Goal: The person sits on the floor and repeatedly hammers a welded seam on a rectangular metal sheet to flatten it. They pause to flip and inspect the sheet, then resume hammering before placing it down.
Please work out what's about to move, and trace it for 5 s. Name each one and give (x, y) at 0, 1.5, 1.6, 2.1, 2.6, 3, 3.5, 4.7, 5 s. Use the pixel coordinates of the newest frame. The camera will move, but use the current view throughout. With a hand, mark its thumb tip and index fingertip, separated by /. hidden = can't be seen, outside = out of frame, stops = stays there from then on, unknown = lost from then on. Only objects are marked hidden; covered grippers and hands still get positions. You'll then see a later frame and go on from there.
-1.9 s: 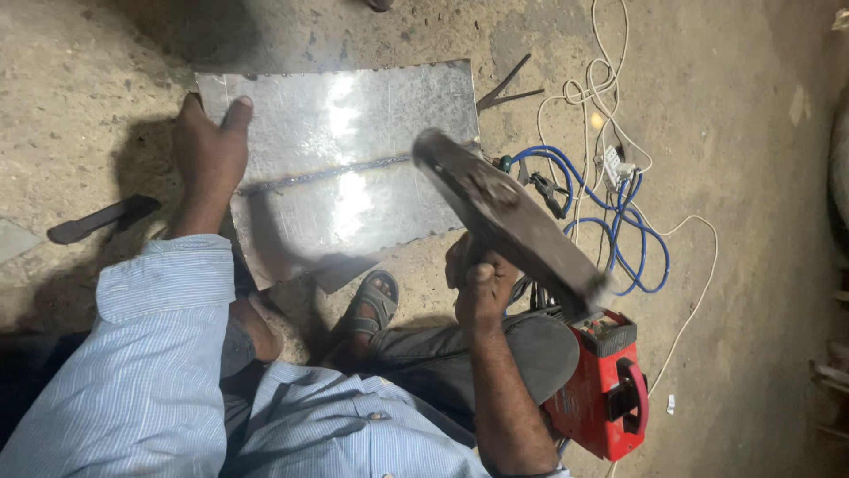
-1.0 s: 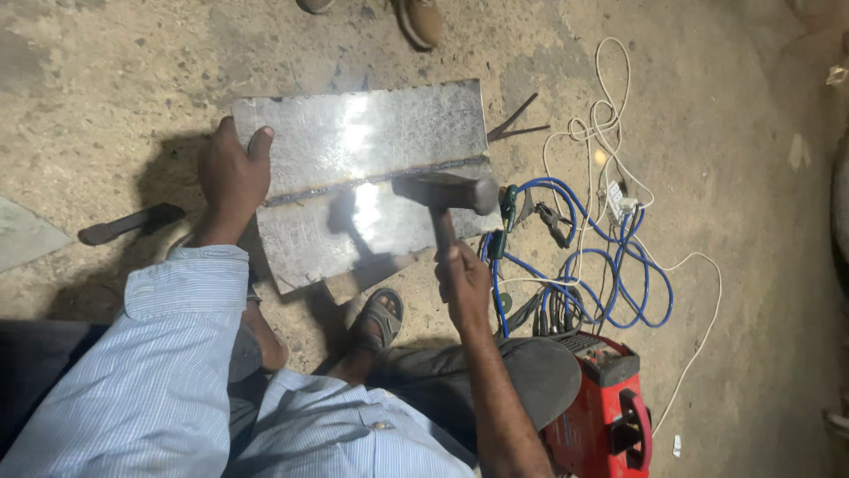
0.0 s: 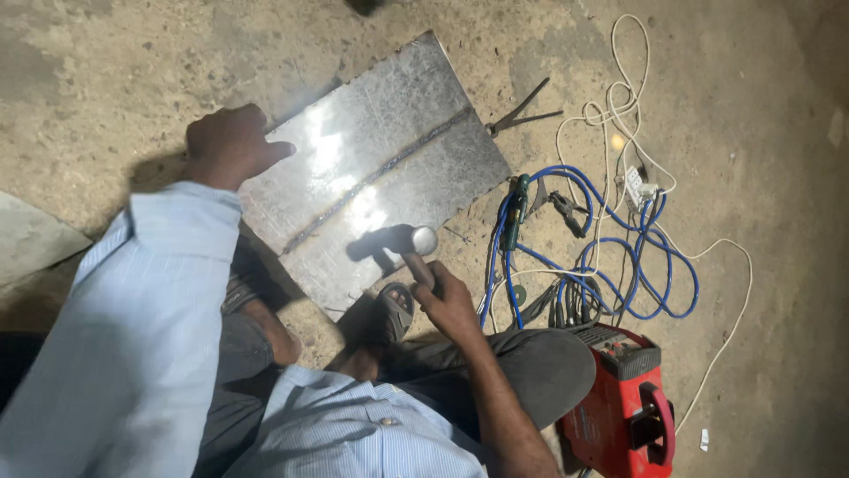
curved metal sheet with welded seam: (375, 177) (389, 127) (390, 126) (389, 126) (396, 128) (400, 127) (391, 149) (387, 195) (385, 203)
steel hammer with wooden handle: (410, 255) (489, 274) (386, 216) (409, 231) (415, 262) (564, 251) (469, 216) (425, 222) (524, 307)
left hand: (287, 149)/(255, 127) (325, 125)/(291, 126) (324, 125)/(291, 125) (323, 118)/(289, 121) (326, 112)/(299, 117) (323, 134)/(287, 144) (312, 138)/(284, 148) (324, 147)/(285, 128) (320, 146)/(281, 131)
right hand: (414, 281)/(420, 269) (442, 244)/(447, 230) (416, 227)/(427, 220) (405, 242)/(420, 226) (407, 277)/(419, 254) (526, 291)/(494, 273) (472, 264)/(455, 266) (438, 268)/(428, 278) (445, 294)/(439, 285)

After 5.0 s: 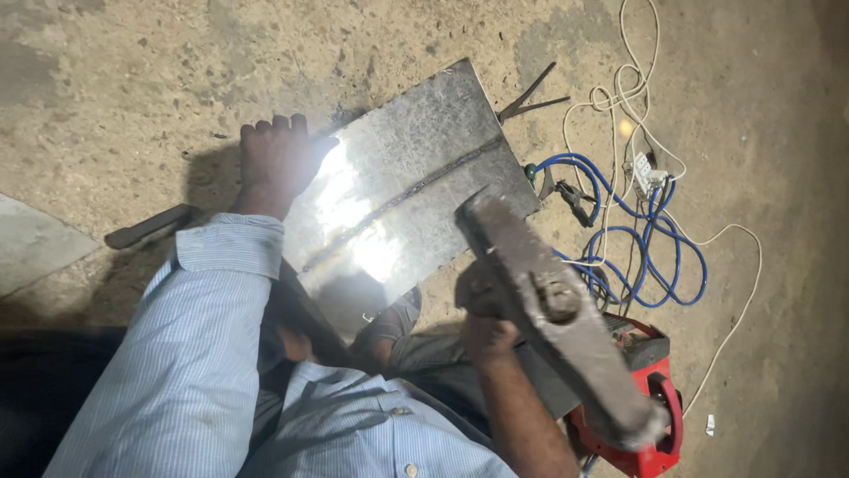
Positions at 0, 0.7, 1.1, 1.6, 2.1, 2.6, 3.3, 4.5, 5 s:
curved metal sheet with welded seam: (398, 199) (389, 212) (403, 213) (419, 202) (400, 203) (396, 205) (390, 197) (372, 197) (382, 214)
steel hammer with wooden handle: (544, 305) (427, 289) (456, 254) (387, 228) (583, 280) (432, 211) (502, 218) (427, 200) (418, 197)
left hand: (332, 143)/(292, 129) (272, 161)/(234, 133) (275, 165)/(246, 156) (312, 150)/(257, 146) (296, 156)/(273, 156) (287, 163)/(245, 152) (282, 149)/(261, 146) (266, 185)/(229, 185) (269, 189)/(235, 192)
right hand: (463, 294)/(456, 284) (419, 326)/(426, 316) (462, 295)/(451, 294) (413, 262)/(415, 253) (526, 332)/(501, 290) (448, 265)/(432, 267) (500, 291)/(472, 277) (453, 259)/(436, 261) (435, 249)/(420, 267)

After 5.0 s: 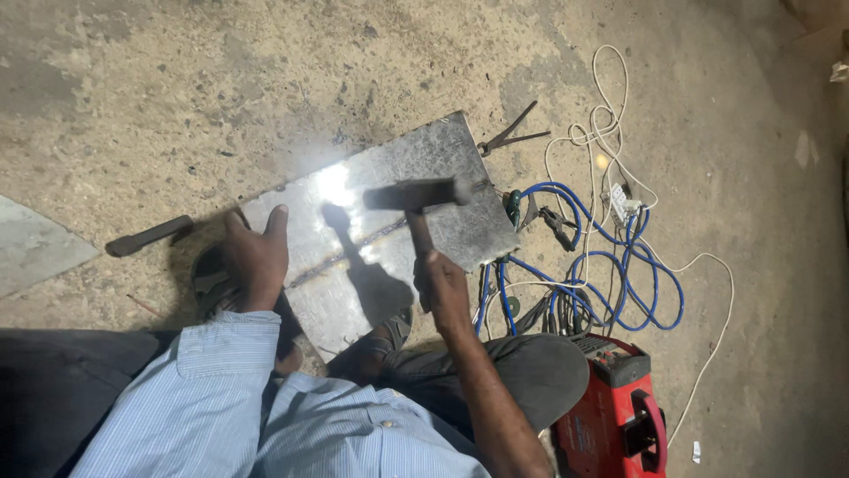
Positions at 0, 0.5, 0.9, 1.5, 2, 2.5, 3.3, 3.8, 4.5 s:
curved metal sheet with welded seam: (382, 231) (378, 232) (371, 235) (362, 232) (345, 232) (341, 227) (351, 213) (348, 215) (452, 207)
steel hammer with wooden handle: (415, 212) (379, 226) (527, 269) (573, 260) (500, 240) (426, 221) (496, 244) (429, 260) (475, 316)
left hand: (282, 209)/(250, 213) (278, 211)/(253, 218) (271, 207)/(250, 213) (258, 203)/(244, 207) (238, 195)/(225, 194) (224, 185)/(215, 198) (250, 193)/(238, 191) (239, 189)/(230, 185) (306, 258)/(308, 233)
right hand: (432, 257)/(418, 277) (403, 258)/(401, 271) (496, 303)/(469, 296) (514, 309)/(485, 289) (504, 303)/(469, 300) (451, 274)/(434, 293) (495, 305)/(465, 307) (443, 310)/(444, 330) (483, 330)/(487, 308)

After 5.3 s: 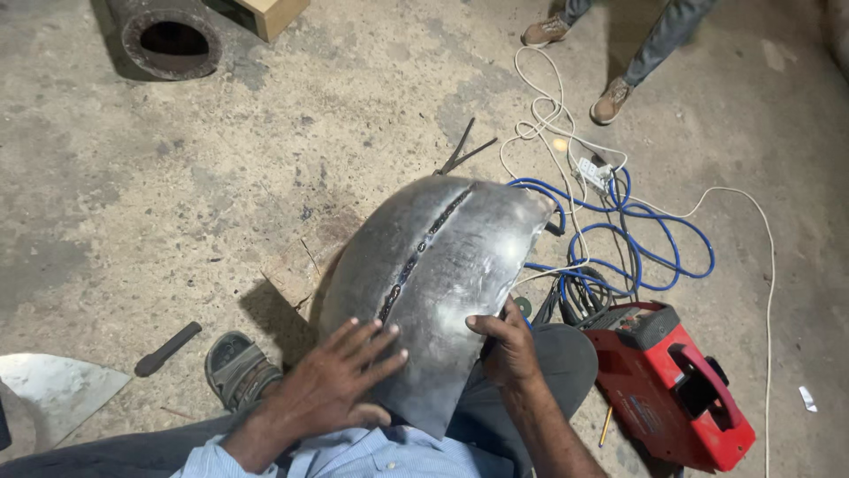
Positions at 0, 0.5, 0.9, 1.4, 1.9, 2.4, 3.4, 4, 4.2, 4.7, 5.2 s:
curved metal sheet with welded seam: (418, 266) (402, 285) (364, 289) (345, 275) (344, 283) (347, 284) (351, 265) (340, 270) (336, 268) (351, 253) (365, 238)
left hand: (392, 421)/(401, 349) (303, 301)/(314, 284) (269, 323)/(283, 321) (256, 318)/(271, 315) (249, 307)/(260, 308) (232, 293)/(247, 292) (246, 307)/(273, 293) (282, 318)/(283, 333) (284, 319)/(287, 325) (302, 332)/(298, 343) (301, 295)/(302, 318)
right hand: (475, 322)/(473, 285) (491, 305)/(478, 277) (449, 298)/(439, 278) (436, 285)/(428, 266) (445, 244)/(423, 245) (441, 237)/(424, 239) (448, 247)/(424, 243) (411, 277)/(409, 263) (408, 279)/(406, 266) (433, 263)/(419, 245) (446, 270)/(432, 248)

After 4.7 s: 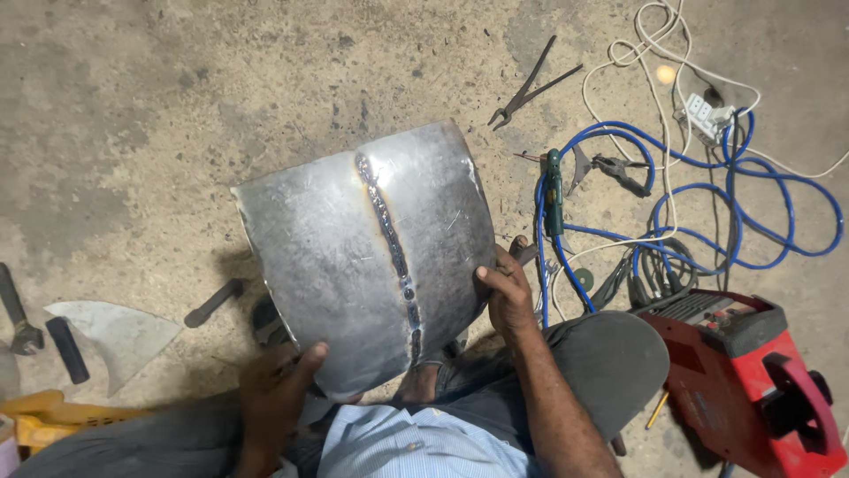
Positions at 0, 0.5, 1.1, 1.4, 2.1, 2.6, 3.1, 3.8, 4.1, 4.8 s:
curved metal sheet with welded seam: (382, 252) (404, 235) (729, 107) outside hidden hidden hidden (564, 187) (408, 247) (382, 265)
left hand: (319, 350)/(317, 358) (319, 306)/(320, 334) (465, 253)/(462, 215) outside unknown
right hand: (484, 272)/(469, 240) (500, 281)/(486, 244) (705, 268)/(731, 246) outside unknown

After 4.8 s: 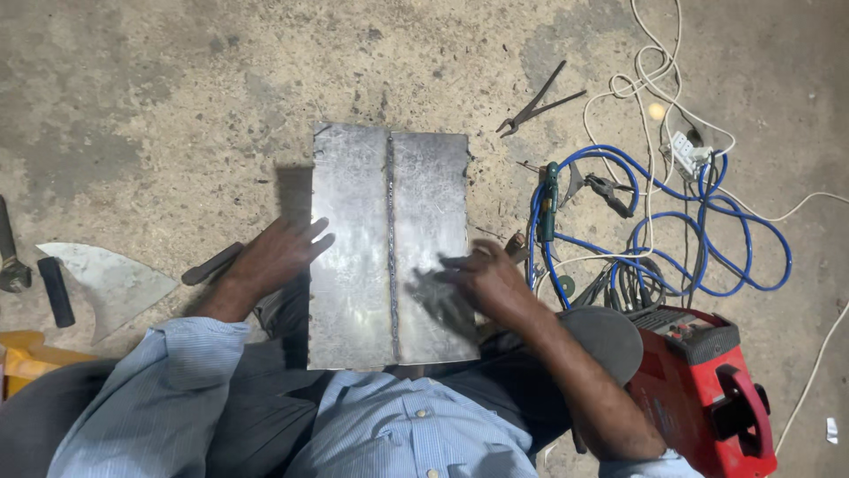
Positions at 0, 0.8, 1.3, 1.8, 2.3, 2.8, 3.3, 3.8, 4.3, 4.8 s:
folded pink and white banknote: hidden hidden hidden hidden (407, 402) (391, 371) (423, 325) (409, 327) (405, 346) (403, 351)
folded blue banknotes: hidden hidden hidden hidden (389, 361) (388, 336) (306, 369) hidden hidden hidden
left hand: (306, 247)/(327, 233) (352, 394)/(336, 392) outside/(341, 476) outside (360, 459)/(375, 446) (371, 341)/(380, 330) (327, 343)/(336, 350) outside outside outside
right hand: (449, 298)/(432, 280) outside outside outside (418, 363)/(392, 368) (398, 356)/(388, 343) (431, 327)/(420, 320) (422, 327)/(406, 297) (421, 351)/(404, 322) (417, 469)/(402, 471)

